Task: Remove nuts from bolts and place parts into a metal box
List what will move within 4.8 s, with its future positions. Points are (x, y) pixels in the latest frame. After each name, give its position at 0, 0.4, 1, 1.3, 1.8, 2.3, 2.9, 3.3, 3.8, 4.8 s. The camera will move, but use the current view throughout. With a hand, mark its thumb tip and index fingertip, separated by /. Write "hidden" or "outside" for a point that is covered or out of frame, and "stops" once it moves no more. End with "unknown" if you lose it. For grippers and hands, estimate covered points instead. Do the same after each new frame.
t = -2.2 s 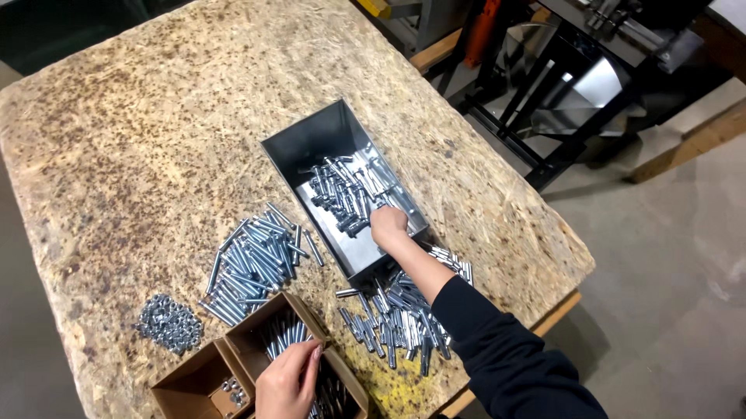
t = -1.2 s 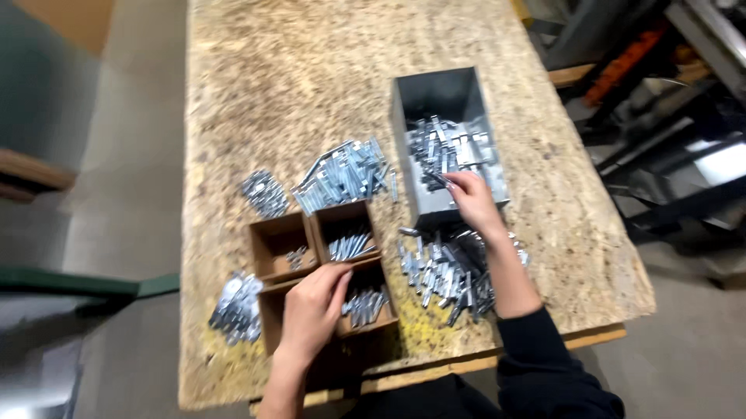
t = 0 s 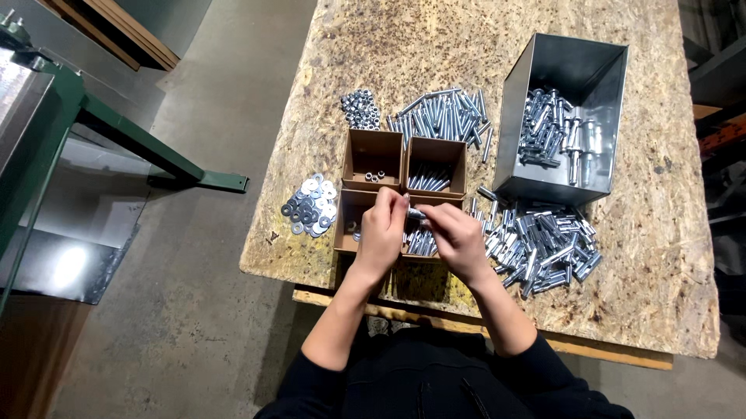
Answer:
steel bolt with fittings: (416, 214) (419, 223) (424, 212) (422, 210) (408, 201) (418, 174) (422, 164) (426, 166) (445, 175) (457, 202)
left hand: (401, 200)/(401, 208) (409, 210)/(402, 217) (408, 207)/(414, 206) (403, 206)/(411, 201) (398, 191)/(395, 195) (407, 166)/(409, 165) (408, 154)/(413, 150) (390, 138)/(383, 164) (387, 173)/(386, 171) (379, 237)/(379, 225)
right hand: (426, 220)/(417, 212) (425, 225)/(413, 220) (431, 217)/(419, 211) (429, 215)/(418, 208) (416, 207)/(406, 197) (422, 183)/(415, 170) (430, 173)/(425, 161) (433, 178)/(428, 166) (448, 182)/(446, 169) (463, 208)/(458, 197)

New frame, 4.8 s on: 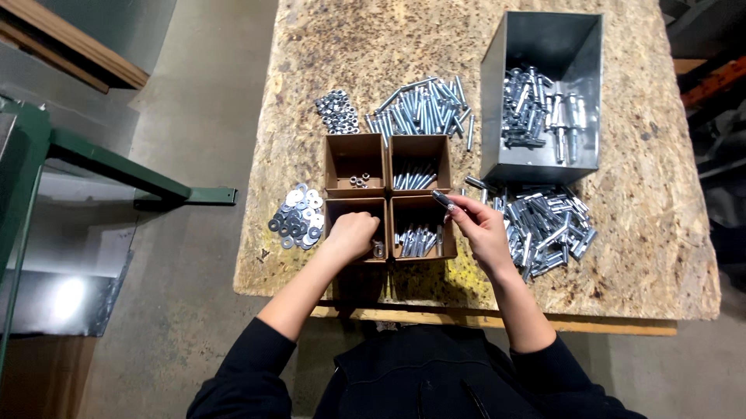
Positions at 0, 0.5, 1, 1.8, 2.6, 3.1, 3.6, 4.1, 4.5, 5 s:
steel bolt with fittings: (443, 201) (435, 223) (492, 207) (451, 185) hidden hidden hidden hidden hidden hidden
steel bolt with fittings: hidden hidden hidden hidden hidden hidden hidden hidden (548, 129) (509, 157)
left hand: (371, 242)/(370, 230) (432, 228)/(435, 208) (421, 211)/(424, 211) (388, 216)/(390, 214) (373, 184)/(376, 180) (413, 186)/(415, 185) (451, 194)/(451, 193) (440, 192)/(442, 191) (447, 195)/(448, 193) (426, 203)/(428, 191)
right hand: (450, 207)/(444, 196) (443, 227)/(432, 220) (500, 213)/(493, 208) (461, 185)/(458, 177) (418, 173)/(418, 175) (486, 160)/(482, 155) (549, 144)/(543, 134) (532, 124)/(549, 118) (543, 129)/(549, 125) (517, 164)/(508, 160)

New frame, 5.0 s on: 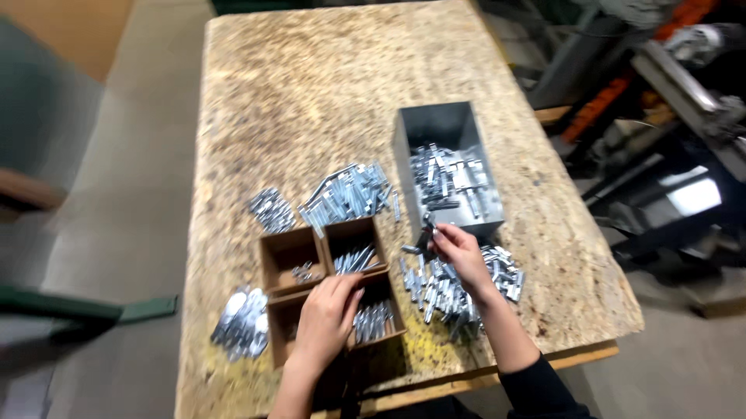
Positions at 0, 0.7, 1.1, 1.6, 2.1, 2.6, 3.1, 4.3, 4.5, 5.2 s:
steel bolt with fittings: (428, 228) (334, 327) (330, 321) (330, 304) (330, 276) (328, 262) (339, 257) (337, 295) (373, 293) (380, 318)
flat steel washer: hidden hidden hidden hidden (326, 276) (324, 261) (334, 256) (313, 293) hidden hidden
steel spacer sleeve: hidden hidden hidden hidden hidden hidden hidden (337, 295) (372, 292) (376, 317)
left hand: (360, 292)/(360, 279) (322, 321)/(324, 329) (316, 315)/(318, 324) (311, 295)/(317, 303) (316, 254)/(316, 284) (318, 247)/(317, 274) (299, 239)/(299, 255) (320, 303)/(318, 285) (317, 329)/(316, 318) (369, 328)/(369, 305)
right hand: (435, 234)/(428, 231) (342, 328)/(331, 324) (340, 324)/(328, 320) (338, 309)/(325, 303) (338, 283)/(329, 274) (340, 269)/(331, 260) (348, 268)/(340, 256) (347, 302)/(337, 291) (382, 303)/(373, 293) (391, 324)/(381, 313)

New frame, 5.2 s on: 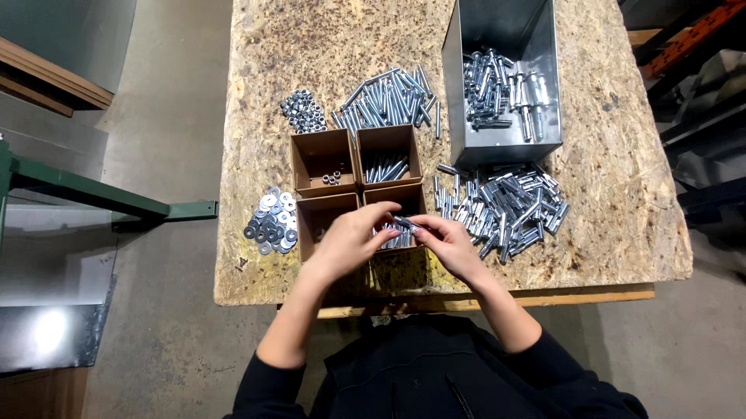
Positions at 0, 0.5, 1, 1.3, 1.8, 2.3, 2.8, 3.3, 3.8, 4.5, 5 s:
steel bolt with fittings: (406, 222) (452, 214) (446, 218) (412, 202) hidden hidden hidden hidden hidden hidden hidden
steel bolt with fittings: hidden hidden hidden hidden hidden hidden hidden hidden (492, 107) (487, 96) (357, 216)
left hand: (393, 229)/(395, 207) (394, 200)/(392, 200) (407, 210)/(407, 203) (407, 197)/(411, 190) (398, 146)/(391, 145) (408, 154)/(401, 156) (398, 159)/(404, 156) (386, 162)/(392, 163) (368, 178)/(374, 178) (338, 207)/(345, 203) (333, 224)/(335, 204)
right hand: (416, 230)/(407, 220) (459, 221)/(450, 215) (454, 224)/(445, 216) (417, 211)/(411, 195) (477, 202)/(480, 180) (506, 158)/(510, 143) (494, 97)/(505, 95) (495, 103)/(495, 108) (495, 95)/(500, 108) (500, 100)/(481, 93) (367, 228)/(355, 208)

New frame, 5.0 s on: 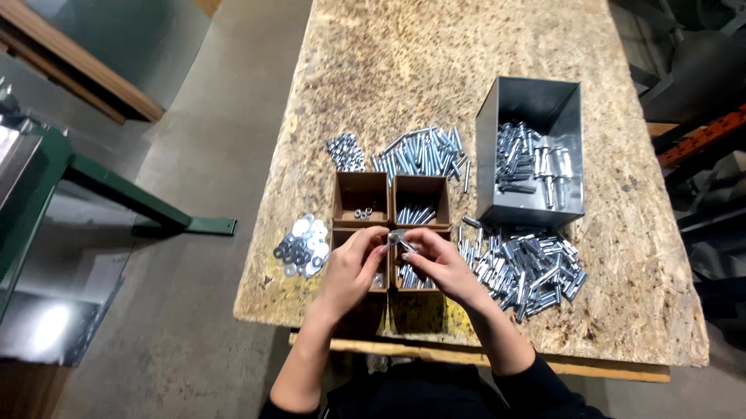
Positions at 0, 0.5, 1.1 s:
steel bolt with fittings: (403, 242) (408, 259) (414, 261)
left hand: (383, 245)/(386, 228) (400, 258)/(396, 260) (404, 250)/(398, 267)
right hand: (409, 255)/(400, 236) (415, 265)/(404, 256) (422, 271)/(413, 259)

